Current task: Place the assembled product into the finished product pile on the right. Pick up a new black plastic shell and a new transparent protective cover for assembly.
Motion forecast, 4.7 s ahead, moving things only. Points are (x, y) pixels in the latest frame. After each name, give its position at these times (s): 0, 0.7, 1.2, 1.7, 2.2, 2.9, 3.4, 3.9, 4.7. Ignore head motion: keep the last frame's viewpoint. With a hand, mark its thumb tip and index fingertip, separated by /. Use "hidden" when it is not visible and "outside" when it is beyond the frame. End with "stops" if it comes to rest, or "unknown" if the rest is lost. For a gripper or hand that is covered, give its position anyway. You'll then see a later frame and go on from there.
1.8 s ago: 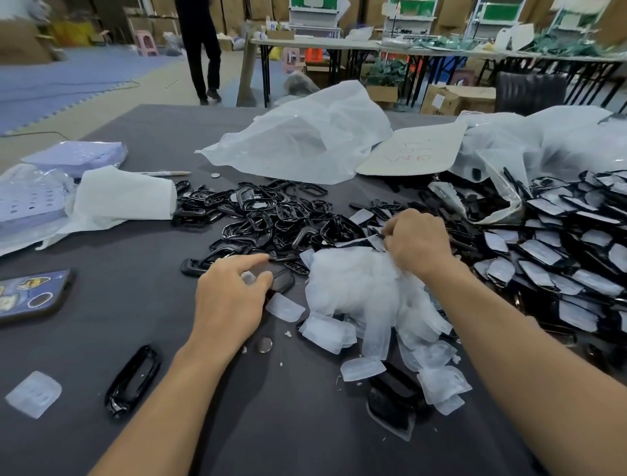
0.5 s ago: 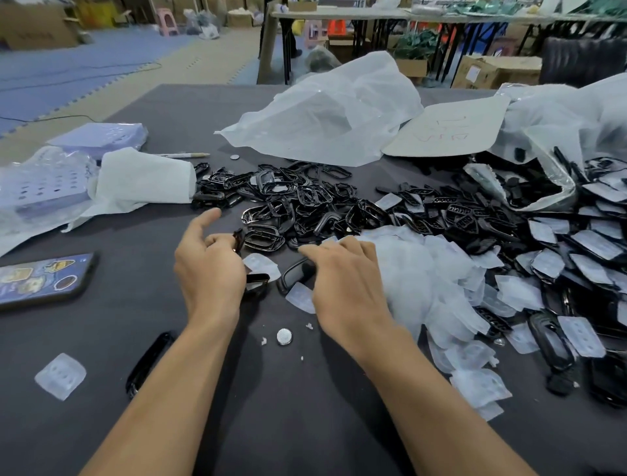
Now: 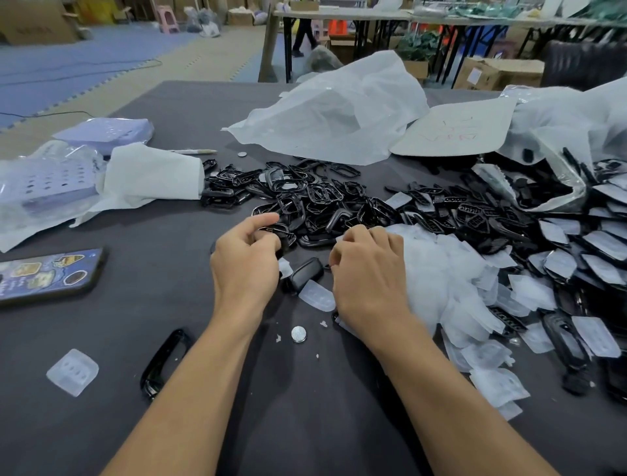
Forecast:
black plastic shell frame: (277, 234) (312, 241) (331, 246) (332, 236) (327, 241) (334, 230) (333, 226) (326, 212) (336, 253)
black plastic button insert: hidden (331, 248) (337, 243) (334, 238) (330, 242) (334, 232) (333, 228) (342, 238) (340, 254)
left hand: (271, 244)/(281, 217) (306, 227)/(313, 225) (326, 243)/(341, 222) (326, 241)/(322, 218) (319, 239)/(326, 224) (316, 235)/(324, 216) (314, 230)/(311, 213) (305, 222)/(302, 206) (318, 260)/(323, 244)
right hand: (339, 265)/(329, 264) (338, 238)/(329, 228) (344, 242)/(339, 239) (335, 247)/(324, 237) (329, 252)/(324, 240) (332, 242)/(330, 243) (339, 250)/(326, 231) (351, 238)/(340, 233) (352, 270)/(335, 263)

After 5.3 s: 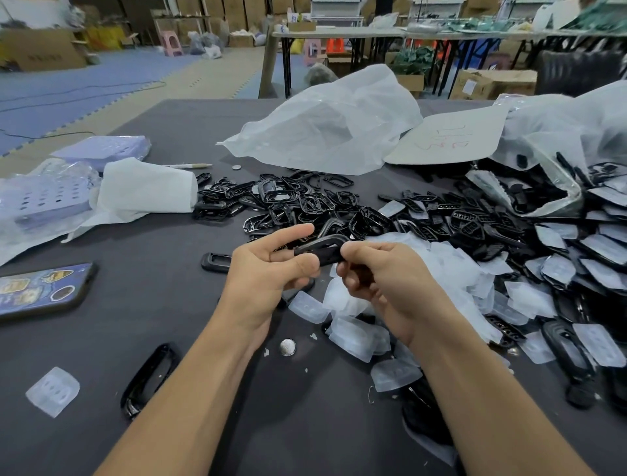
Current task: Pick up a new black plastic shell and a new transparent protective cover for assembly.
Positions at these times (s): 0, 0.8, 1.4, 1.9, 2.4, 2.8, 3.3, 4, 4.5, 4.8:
black plastic shell frame: (321, 249) (329, 252) (327, 238) (321, 244) (321, 237) (321, 240) (318, 254) (277, 254) (296, 263) (303, 266)
black plastic button insert: (324, 251) (329, 255) (327, 240) (323, 244) (323, 239) (321, 242) (318, 254) (277, 254) (297, 263) (304, 266)
transparent protective cover: (309, 307) (309, 307) (309, 307) (309, 307) (309, 307) (309, 307) (309, 307) (302, 288) (325, 252) (329, 248)
left hand: (322, 264)/(316, 229) (313, 260)/(324, 253) (311, 249)/(315, 234) (320, 263)/(320, 240) (315, 251)/(309, 227) (318, 255)/(303, 229) (306, 235)/(322, 248) (277, 249)/(279, 233) (296, 255)/(302, 239) (301, 259)/(308, 242)
right hand: (340, 250)/(338, 263) (339, 253)/(330, 260) (334, 247)/(332, 244) (322, 258)/(323, 250) (327, 250)/(323, 250) (318, 247)/(319, 250) (324, 261)/(317, 254) (298, 281)/(308, 295) (329, 256)/(326, 256) (334, 246)/(335, 252)

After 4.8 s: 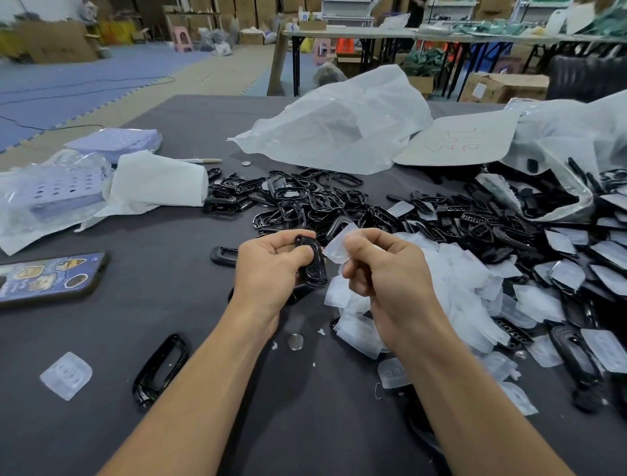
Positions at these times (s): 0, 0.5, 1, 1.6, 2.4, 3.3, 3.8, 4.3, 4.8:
black plastic shell frame: (312, 261) (322, 266) (322, 280) (310, 264) (339, 254) (343, 251) (337, 255) (335, 257) (339, 252)
black plastic button insert: (312, 261) (323, 266) (322, 280) hidden hidden hidden hidden hidden hidden
transparent protective cover: (340, 243) (343, 230) (337, 251) (321, 247) (342, 251) (343, 244) (336, 251) stops
left hand: (310, 254)/(317, 237) (322, 256)/(334, 234) (329, 267)/(343, 251) (320, 248)/(324, 239) (324, 253)/(340, 229) (335, 254)/(349, 234) (330, 249)/(338, 236) (324, 252)/(334, 245) (321, 262)/(333, 251)
right hand: (344, 242)/(345, 248) (343, 237)/(350, 256) (333, 253)/(337, 246) (317, 253)/(318, 260) (343, 245)/(350, 251) (349, 238)/(358, 253) (338, 244)/(346, 254) (341, 254)/(337, 248) (355, 250)/(346, 238)

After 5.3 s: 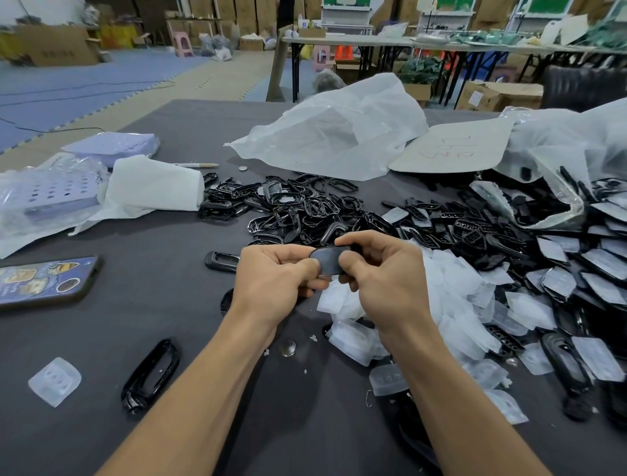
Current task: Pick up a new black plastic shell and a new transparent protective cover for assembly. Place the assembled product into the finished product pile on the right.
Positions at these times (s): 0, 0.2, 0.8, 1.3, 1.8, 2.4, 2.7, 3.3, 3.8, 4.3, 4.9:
left hand: (314, 267)/(327, 259) (323, 258)/(331, 256) (322, 255)/(334, 261) (317, 268)/(333, 268) (316, 266)/(331, 262) (316, 263)/(335, 250) (313, 264)/(327, 254) (318, 274)/(333, 267) (315, 264)/(329, 262) (281, 256)/(292, 244) (307, 267)/(305, 255)
right hand: (343, 257)/(333, 246) (344, 259)/(334, 249) (349, 253)/(333, 251) (354, 254)/(334, 237) (346, 263)/(334, 244) (342, 250)/(338, 254) (343, 258)/(333, 247) (327, 285)/(318, 252) (556, 264)/(554, 230) (416, 239)/(413, 235) (383, 236)/(374, 224)

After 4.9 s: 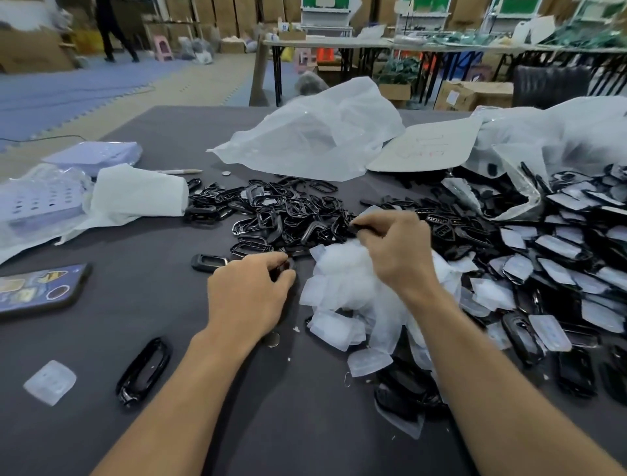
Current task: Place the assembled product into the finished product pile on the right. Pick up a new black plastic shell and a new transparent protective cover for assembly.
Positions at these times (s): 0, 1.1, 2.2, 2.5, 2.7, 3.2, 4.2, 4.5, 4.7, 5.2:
black plastic shell frame: hidden (254, 251) (289, 224) (283, 222) (294, 224) (300, 223) (316, 257) (316, 252) (315, 248) (313, 243)
black plastic button insert: (357, 229) (300, 252) (302, 239) (304, 241) (306, 243) (315, 239) (317, 258) (317, 255) (315, 250) (313, 245)
left hand: (290, 264)/(288, 254) (245, 260)/(248, 232) (272, 237)/(287, 228) (262, 230)/(275, 227) (278, 239)/(288, 232) (285, 238)/(294, 237) (298, 248)/(302, 240) (311, 270)/(310, 242) (307, 269)/(307, 239) (298, 256)/(306, 241)
right hand: (360, 232)/(351, 221) (312, 252)/(307, 258) (316, 244)/(308, 241) (315, 240)/(317, 251) (312, 242)/(314, 254) (316, 252)/(313, 254) (321, 274)/(320, 277) (324, 261)/(321, 266) (320, 253)/(318, 262) (317, 247)/(315, 249)

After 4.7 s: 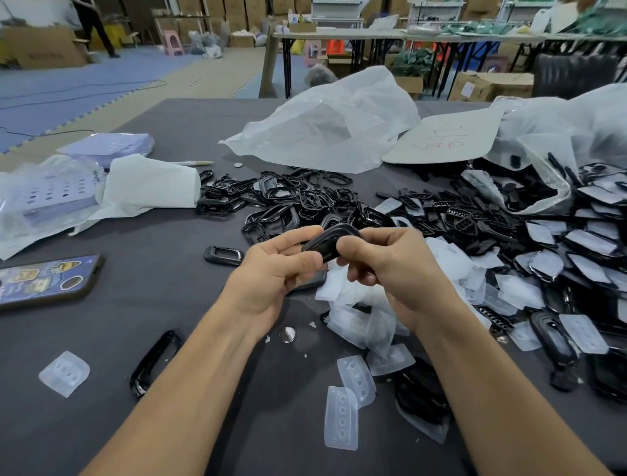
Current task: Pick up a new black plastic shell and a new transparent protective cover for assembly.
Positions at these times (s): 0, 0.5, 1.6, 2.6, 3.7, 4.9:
black plastic shell frame: (332, 240) (331, 235) (339, 233) (324, 258) (298, 249) (308, 257)
black plastic button insert: (333, 242) (331, 237) (339, 234) (324, 258) (298, 249) (308, 255)
left hand: (324, 263)/(324, 231) (316, 249)/(324, 233) (329, 250)/(332, 228) (318, 241)/(332, 252) (304, 249)/(309, 239) (312, 268)/(324, 250)
right hand: (338, 246)/(336, 255) (335, 240)/(334, 242) (345, 240)/(345, 236) (336, 263)/(317, 247) (332, 270)/(334, 290) (347, 254)/(352, 281)

